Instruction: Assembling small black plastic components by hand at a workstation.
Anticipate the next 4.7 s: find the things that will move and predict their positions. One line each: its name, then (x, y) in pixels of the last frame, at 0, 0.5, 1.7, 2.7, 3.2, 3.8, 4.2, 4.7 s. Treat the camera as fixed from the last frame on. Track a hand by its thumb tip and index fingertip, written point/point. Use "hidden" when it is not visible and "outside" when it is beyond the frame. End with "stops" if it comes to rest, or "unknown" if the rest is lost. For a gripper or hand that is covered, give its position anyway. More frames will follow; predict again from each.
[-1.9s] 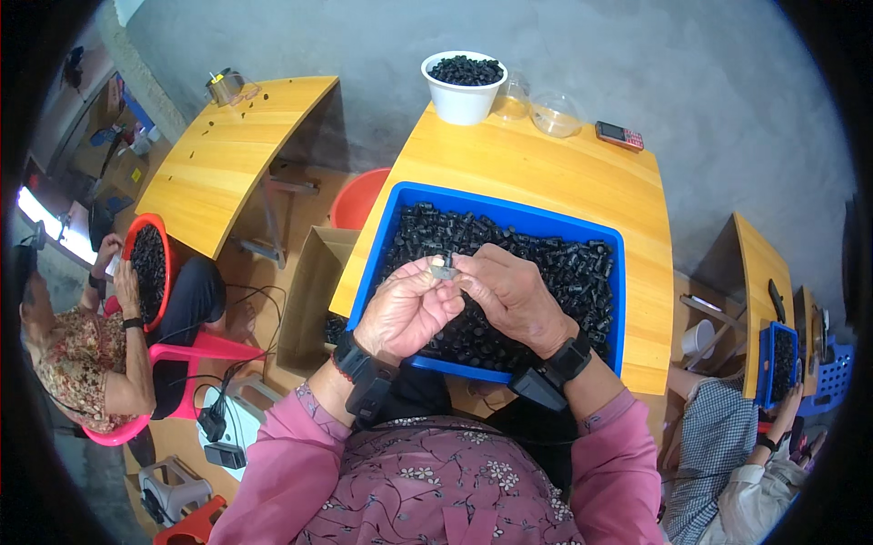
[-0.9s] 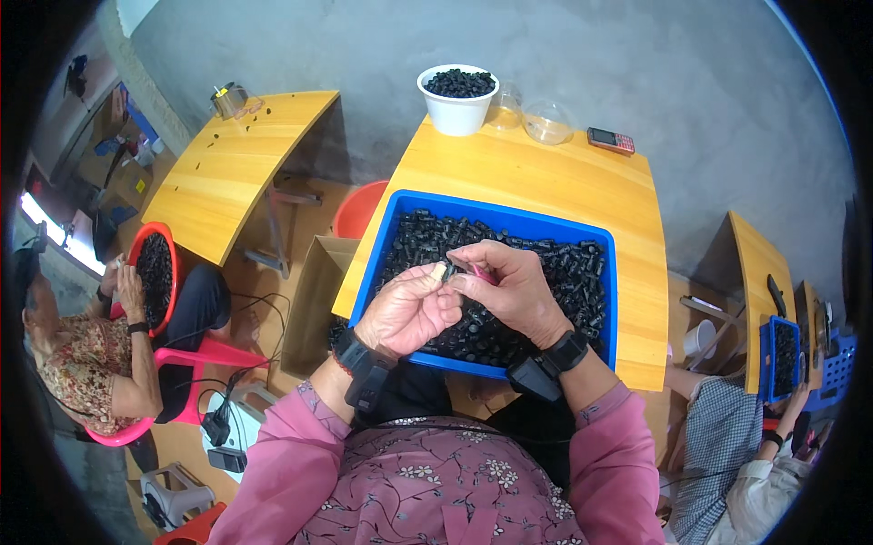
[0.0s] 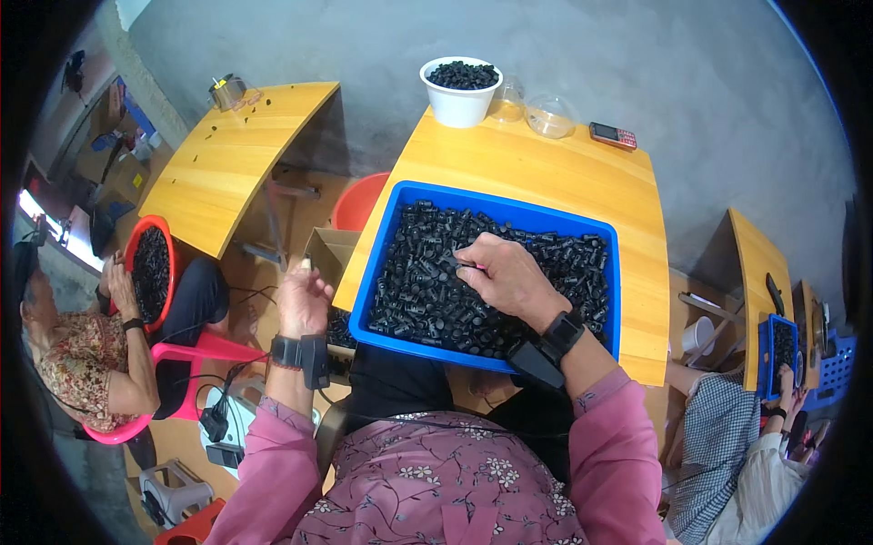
small knife with pink handle: (471, 264) (469, 269) (479, 259) (483, 255) (455, 262) (457, 253) (449, 263) (452, 252)
small black plastic component: hidden hidden (461, 263) (459, 269) (448, 251) (447, 262) (443, 253) (444, 261)
left hand: (306, 262)/(308, 262) (308, 247)/(305, 240) (446, 261)/(448, 255) (447, 269)/(452, 263) (433, 262)/(440, 245) (433, 263)/(439, 254) (433, 269)/(437, 252) (432, 260)/(437, 256)

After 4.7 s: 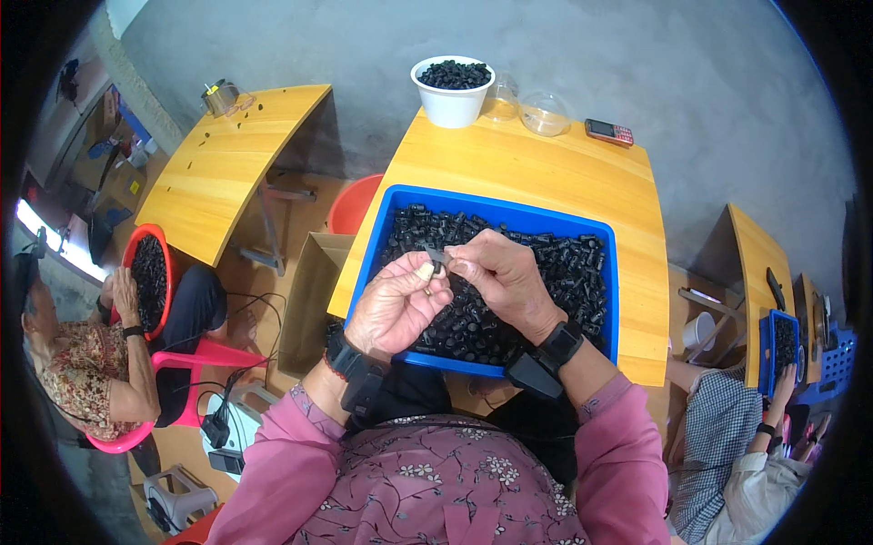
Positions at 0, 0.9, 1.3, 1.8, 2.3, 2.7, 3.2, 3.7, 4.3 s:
small knife with pink handle: (445, 258) (444, 267) (467, 255) (468, 251) (468, 268) (482, 262) (462, 279) (475, 260) (468, 271)
small black plastic component: (436, 267) (436, 259) (443, 265) (450, 274) (450, 272) (380, 257) hidden hidden hidden
left hand: (424, 266)/(430, 262) (424, 267)/(431, 259) (426, 265)/(433, 261) (435, 274)/(445, 266) (435, 272)/(443, 267) (364, 263)/(373, 232) (292, 287)/(295, 283) (419, 264)/(435, 265) (432, 272)/(434, 267)
right hand: (460, 266)/(454, 255) (457, 272)/(451, 257) (464, 265)/(464, 249) (464, 265)/(462, 269) (459, 276)/(457, 262) (471, 265)/(471, 255) (464, 288)/(462, 283) (466, 278)/(458, 262) (458, 280)/(458, 268)

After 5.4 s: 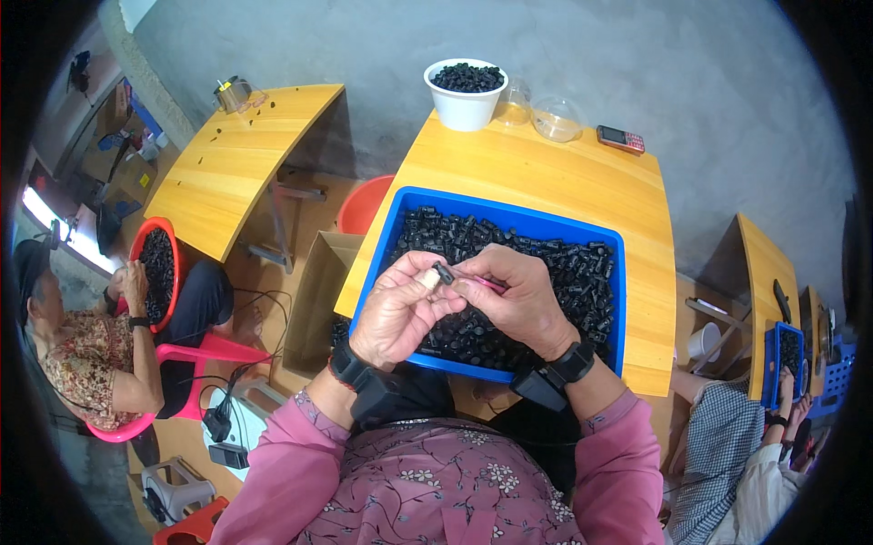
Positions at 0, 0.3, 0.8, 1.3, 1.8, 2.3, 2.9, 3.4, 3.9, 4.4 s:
small knife with pink handle: (472, 278) (455, 270) (443, 278) (441, 283) (443, 284) (443, 278) (441, 280) (444, 273) (446, 275) (463, 278)

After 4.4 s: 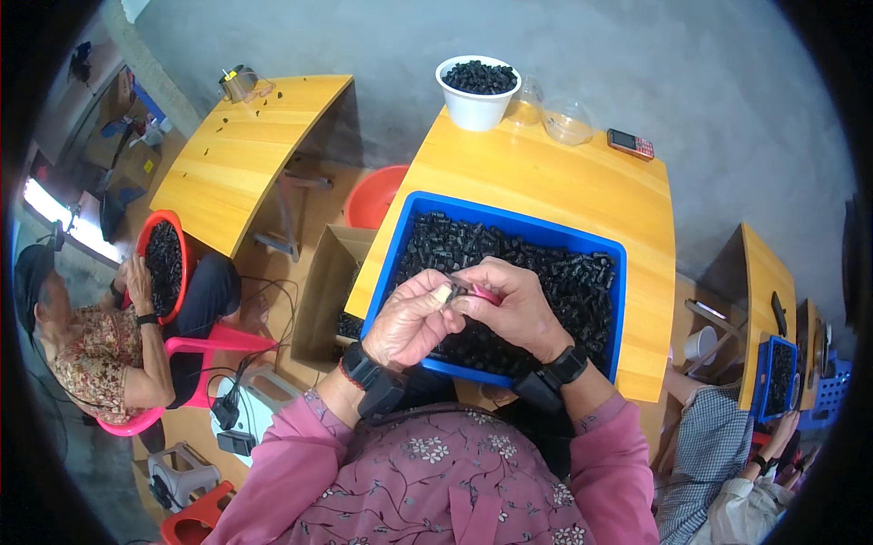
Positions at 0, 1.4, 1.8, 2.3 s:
small knife with pink handle: (471, 287) (477, 291) (480, 301) (493, 278)
left hand: (440, 284)/(444, 284) (319, 295)/(322, 288) (311, 270)/(310, 263) (440, 273)/(447, 260)
right hand: (461, 299)/(462, 281) (476, 298)/(477, 292) (482, 313)/(482, 302) (483, 289)/(478, 275)

